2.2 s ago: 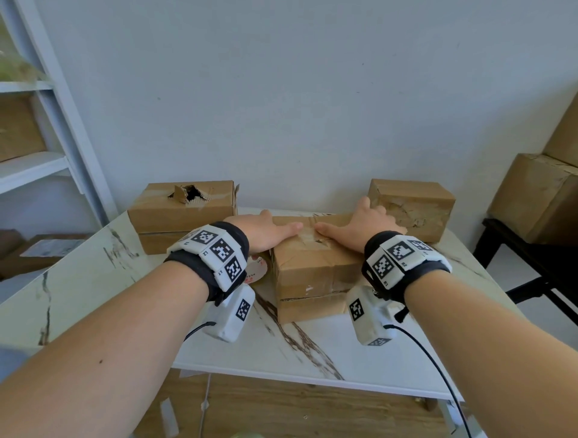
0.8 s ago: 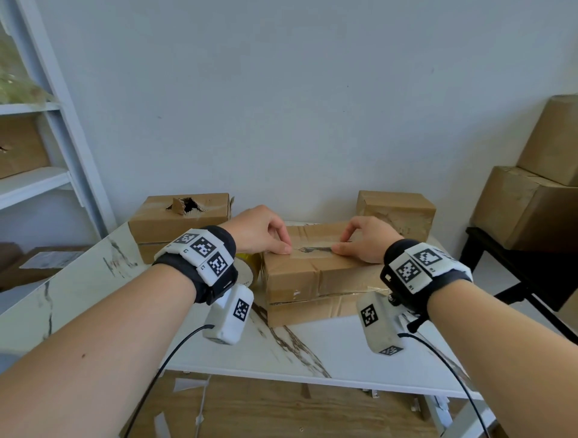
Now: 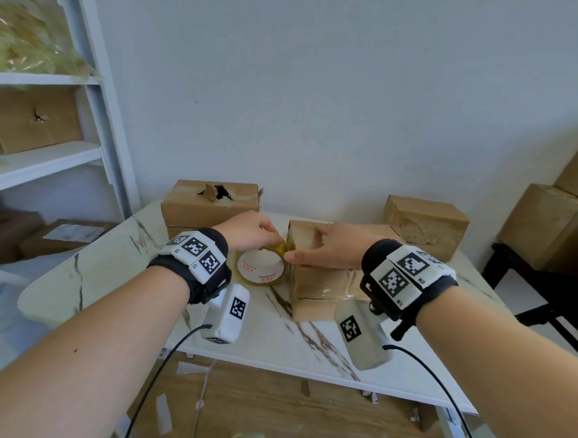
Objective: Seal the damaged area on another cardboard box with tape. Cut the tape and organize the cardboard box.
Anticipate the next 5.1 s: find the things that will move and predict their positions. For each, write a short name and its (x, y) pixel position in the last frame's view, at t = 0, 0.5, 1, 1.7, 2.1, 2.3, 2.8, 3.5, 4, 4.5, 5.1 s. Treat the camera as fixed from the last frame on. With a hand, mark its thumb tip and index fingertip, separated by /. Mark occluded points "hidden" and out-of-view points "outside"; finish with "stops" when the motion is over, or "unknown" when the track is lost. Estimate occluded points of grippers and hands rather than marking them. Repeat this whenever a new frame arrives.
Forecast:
cardboard box with a slit: (332, 275) (334, 267) (350, 253) (352, 262) stops
yellow tape roll: (261, 265) (255, 265) (263, 271) (274, 273) (291, 283) (296, 283) (295, 286) (293, 287) (288, 287) (285, 286) (284, 284)
black-handled scissors: hidden hidden (437, 295) (437, 295) (440, 301) (444, 302) (449, 255) (393, 281) (358, 273) (340, 266) (348, 267)
left hand: (284, 238)/(282, 238) (289, 243)/(273, 253) (297, 249)/(272, 256) (298, 244)/(290, 240) (313, 252)/(306, 251) (319, 252)/(310, 254) (315, 252)/(309, 251) (298, 242)/(296, 259) (303, 247)/(295, 261) (302, 245)/(290, 258) (302, 244)/(286, 255)
right hand: (282, 257)/(316, 246) (298, 256)/(306, 218) (291, 240)/(309, 237) (420, 240)/(412, 250) (439, 308)/(454, 307) (448, 320)/(456, 315) (426, 253)/(433, 249) (365, 275)/(379, 290) (332, 261)/(350, 282) (309, 254)/(333, 272) (321, 257)/(339, 276)

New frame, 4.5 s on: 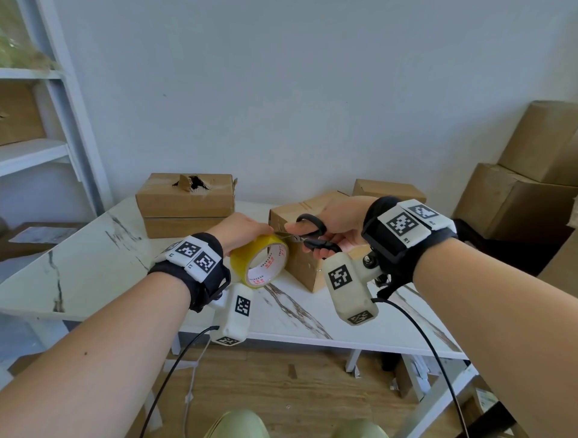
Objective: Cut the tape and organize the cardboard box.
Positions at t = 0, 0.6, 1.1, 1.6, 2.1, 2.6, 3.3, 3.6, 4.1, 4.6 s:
cardboard box with a slit: (307, 244) (307, 244) (307, 244) (307, 244) (307, 244) (330, 236) (323, 193) (317, 202) (319, 191) (324, 181)
yellow tape roll: (260, 260) (260, 260) (256, 262) (232, 248) (232, 273) stops
black-handled scissors: (307, 236) (314, 236) (338, 207) (408, 230) (383, 257) stops
left hand: (276, 226)/(265, 238) (276, 225)/(262, 237) (273, 229)/(273, 237) (247, 225)/(255, 226) (280, 198)/(259, 211) (321, 221)/(287, 226) (287, 194)/(275, 161) (287, 214)/(279, 169) (287, 200)/(287, 167) (270, 172)/(268, 145)
right hand: (280, 229)/(303, 244) (291, 231)/(308, 247) (316, 204)/(327, 216) (393, 221)/(408, 237) (394, 250)/(401, 255) (334, 213)/(366, 207) (358, 202)/(363, 201) (350, 208)/(354, 204) (361, 186)/(356, 174) (346, 168)/(336, 164)

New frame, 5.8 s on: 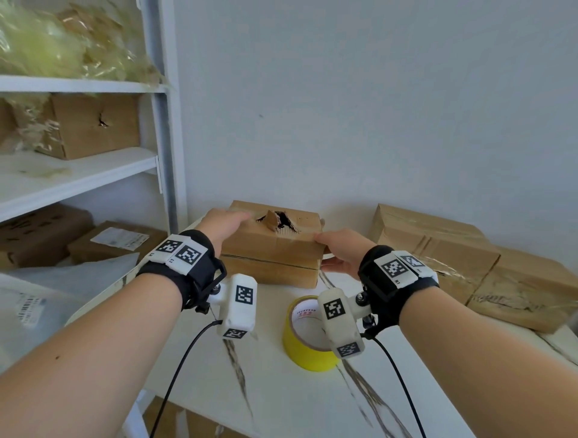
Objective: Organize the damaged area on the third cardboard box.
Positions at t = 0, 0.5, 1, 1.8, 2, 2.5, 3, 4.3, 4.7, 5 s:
cardboard box with a torn hole: (272, 243) (313, 216) (427, 307) (410, 335) stops
left hand: (257, 210)/(246, 217) (279, 185)/(282, 188) (423, 276)/(411, 263) (446, 290)/(458, 290) (439, 290)/(453, 292) (453, 286)/(446, 294) (443, 282)/(447, 292) (452, 314)/(452, 307) (448, 311)/(451, 306) (441, 307)/(444, 300)
right hand: (312, 236)/(311, 245) (386, 200)/(381, 217) (562, 322)/(545, 326) (481, 311)/(484, 318) (484, 318)/(479, 318) (472, 320)/(482, 324) (455, 304)/(467, 322) (473, 328)/(469, 318) (454, 324)/(462, 322) (452, 323)/(462, 321)

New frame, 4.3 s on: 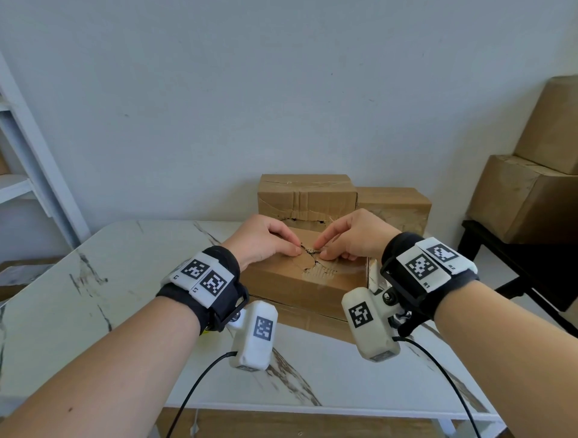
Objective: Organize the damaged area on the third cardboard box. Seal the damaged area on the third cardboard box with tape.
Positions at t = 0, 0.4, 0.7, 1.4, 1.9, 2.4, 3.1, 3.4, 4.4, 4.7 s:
yellow tape roll: (207, 331) (207, 331) (207, 331) (207, 331) (207, 331) (207, 331) (199, 314) (186, 289) (208, 228) (214, 231)
left hand: (304, 249)/(302, 244) (302, 248)/(303, 243) (298, 247)/(299, 240) (307, 253)/(316, 243) (307, 255)/(315, 246) (246, 220)/(252, 217) (229, 302)/(219, 278) (210, 261)/(213, 240) (221, 219)/(222, 201) (225, 217)/(231, 191)
right hand: (319, 256)/(315, 248) (304, 257)/(308, 252) (306, 257)/(309, 253) (323, 259)/(322, 253) (319, 259)/(322, 251) (294, 219)/(290, 222) (233, 247)/(222, 253) (236, 233)/(225, 238) (252, 206)/(232, 201) (242, 207)/(242, 205)

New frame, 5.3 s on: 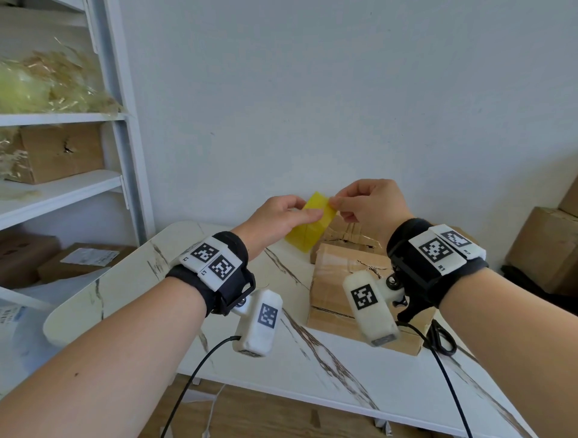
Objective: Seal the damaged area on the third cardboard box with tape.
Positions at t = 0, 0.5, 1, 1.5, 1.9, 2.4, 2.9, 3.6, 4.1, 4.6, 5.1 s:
yellow tape roll: (311, 222) (328, 223) (343, 223) (347, 221) (345, 216) (326, 226) (357, 235) (326, 259) (323, 271) stops
left hand: (323, 211)/(320, 213) (331, 217)/(322, 225) (339, 217)/(334, 223) (341, 220)/(333, 224) (337, 217)/(327, 221) (334, 204)/(308, 214) (338, 198)/(334, 214) (327, 229)/(294, 220) (327, 255)/(300, 244) (330, 252)/(299, 241) (328, 258)/(300, 249)
right hand: (328, 201)/(336, 204) (339, 209)/(342, 207) (349, 213)/(355, 212) (347, 208)/(357, 214) (350, 208)/(354, 212) (350, 210)/(359, 214) (373, 227)/(386, 231) (415, 267)/(427, 270) (423, 292)/(432, 292) (422, 285)/(434, 288) (419, 290)/(431, 290)

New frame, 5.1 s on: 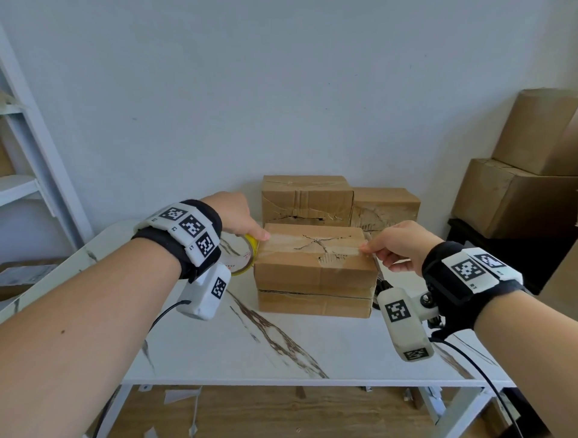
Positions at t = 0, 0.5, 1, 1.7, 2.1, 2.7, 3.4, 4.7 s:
cardboard box with a torn hole: (315, 269) (315, 269) (315, 269) (315, 269) (315, 269) (315, 269) (311, 275) (331, 258)
yellow tape roll: (235, 250) (235, 257) (235, 265) (239, 268) (239, 269) (235, 266) (229, 252) (372, 176)
left hand: (270, 236)/(237, 232) (270, 243)/(238, 234) (281, 240)/(252, 245) (287, 242)/(251, 251) (285, 240)/(252, 253) (262, 228)/(247, 251) (245, 218)/(242, 232) (375, 130)/(353, 156)
right hand: (361, 255)/(371, 253) (363, 257)/(376, 255) (319, 248)/(352, 222) (348, 233)/(349, 226) (315, 239)/(347, 226) (267, 260)/(288, 221) (246, 280)/(242, 220) (352, 220)/(351, 187)

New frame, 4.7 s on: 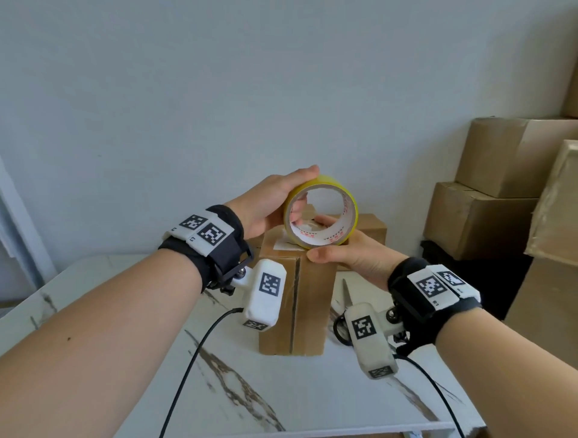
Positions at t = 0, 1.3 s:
yellow tape roll: (321, 213) (217, 245)
left hand: (322, 168)/(300, 194) (267, 223)/(218, 209)

